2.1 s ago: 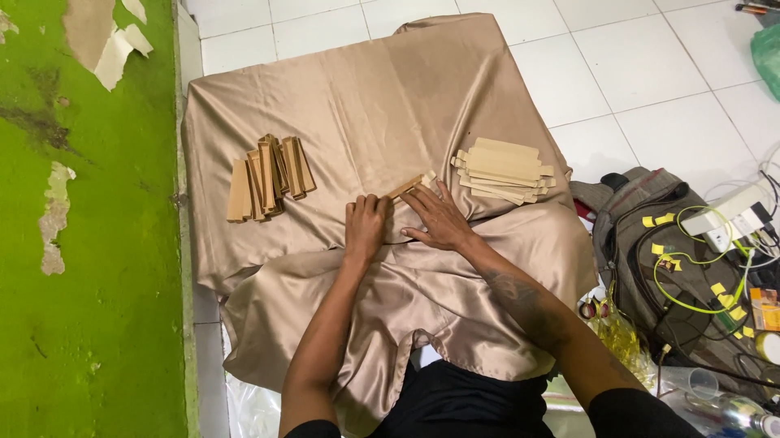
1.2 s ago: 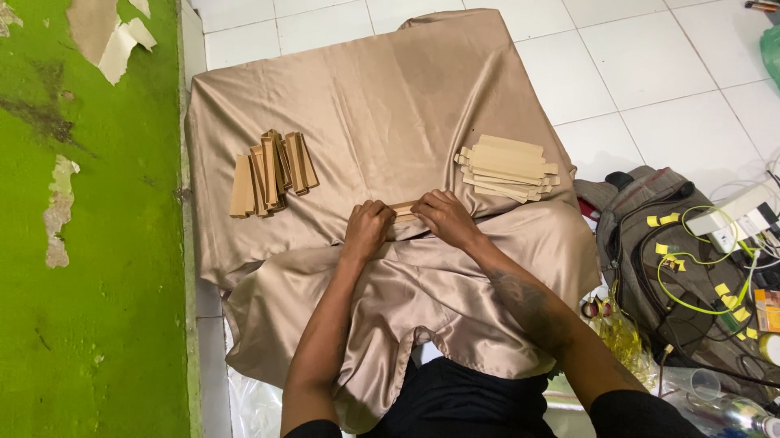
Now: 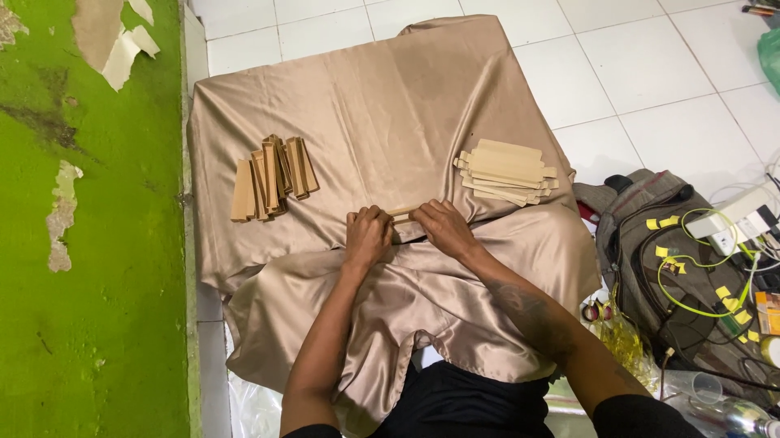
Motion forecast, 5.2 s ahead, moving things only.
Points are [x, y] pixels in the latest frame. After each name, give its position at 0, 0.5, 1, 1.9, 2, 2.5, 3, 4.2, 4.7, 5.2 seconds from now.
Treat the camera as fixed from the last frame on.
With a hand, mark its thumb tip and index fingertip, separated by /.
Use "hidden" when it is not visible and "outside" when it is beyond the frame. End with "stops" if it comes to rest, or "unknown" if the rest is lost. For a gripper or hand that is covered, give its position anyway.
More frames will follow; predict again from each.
left hand: [391, 225]/[390, 224] [386, 215]/[388, 213] [396, 226]/[395, 208] [418, 247]/[393, 210] [413, 247]/[384, 210] [404, 231]/[393, 206] [380, 226]/[374, 211] [382, 209]/[380, 204] [407, 220]/[399, 205] [400, 225]/[403, 216]
right hand: [417, 222]/[413, 220] [420, 208]/[411, 206] [415, 219]/[403, 207] [411, 224]/[402, 211] [410, 223]/[403, 210] [411, 223]/[402, 209] [410, 224]/[404, 209] [402, 223]/[397, 207] [413, 218]/[402, 205] [412, 214]/[404, 199]

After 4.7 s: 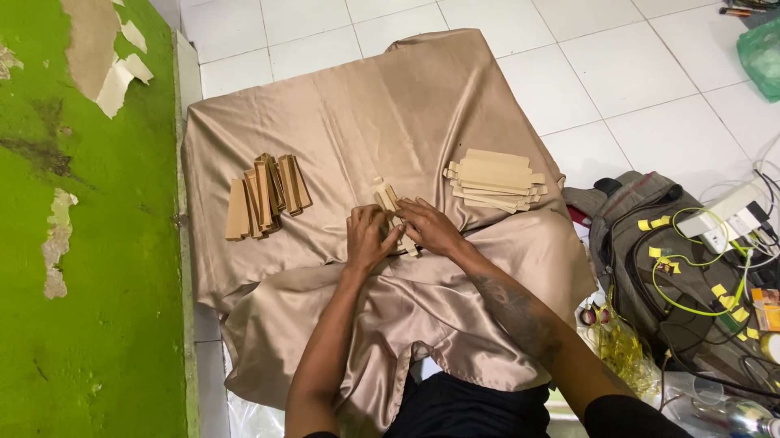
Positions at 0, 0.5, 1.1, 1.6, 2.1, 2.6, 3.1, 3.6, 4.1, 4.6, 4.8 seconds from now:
left hand: [399, 230]/[390, 216] [393, 235]/[395, 226] [390, 228]/[391, 225] [384, 223]/[382, 218] [380, 229]/[380, 225] [386, 233]/[383, 227] [383, 231]/[383, 225] [377, 233]/[380, 227] [393, 249]/[391, 231] [383, 231]/[385, 224] [381, 242]/[377, 230]
right hand: [405, 227]/[393, 215] [404, 224]/[395, 209] [409, 218]/[407, 218] [404, 220]/[403, 216] [405, 218]/[401, 216] [407, 219]/[400, 220] [391, 234]/[396, 221] [398, 231]/[396, 231] [408, 218]/[400, 209] [413, 254]/[398, 227] [400, 246]/[395, 234]

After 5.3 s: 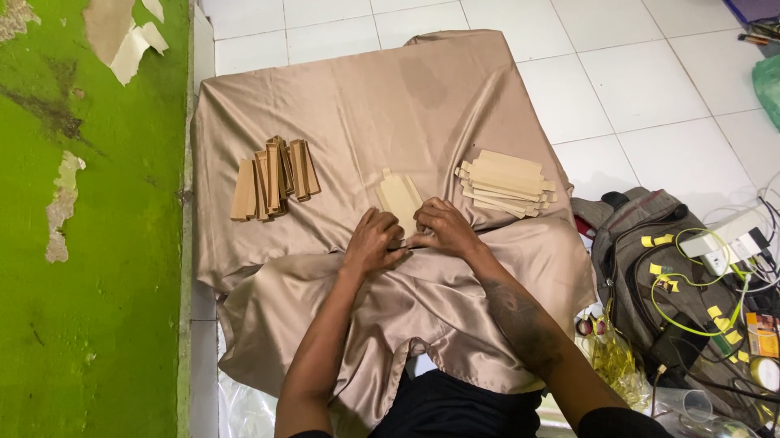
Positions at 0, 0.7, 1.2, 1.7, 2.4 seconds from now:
tan cardboard box blank: [401, 206] [400, 201] [408, 191] [407, 188] [402, 186]
left hand: [406, 252]/[398, 237] [399, 234]/[400, 234] [400, 222]/[401, 222] [406, 236]/[403, 218] [416, 245]/[410, 221]
right hand: [407, 242]/[422, 232] [408, 233]/[406, 222] [408, 222]/[408, 220] [414, 219]/[410, 215] [418, 233]/[410, 217]

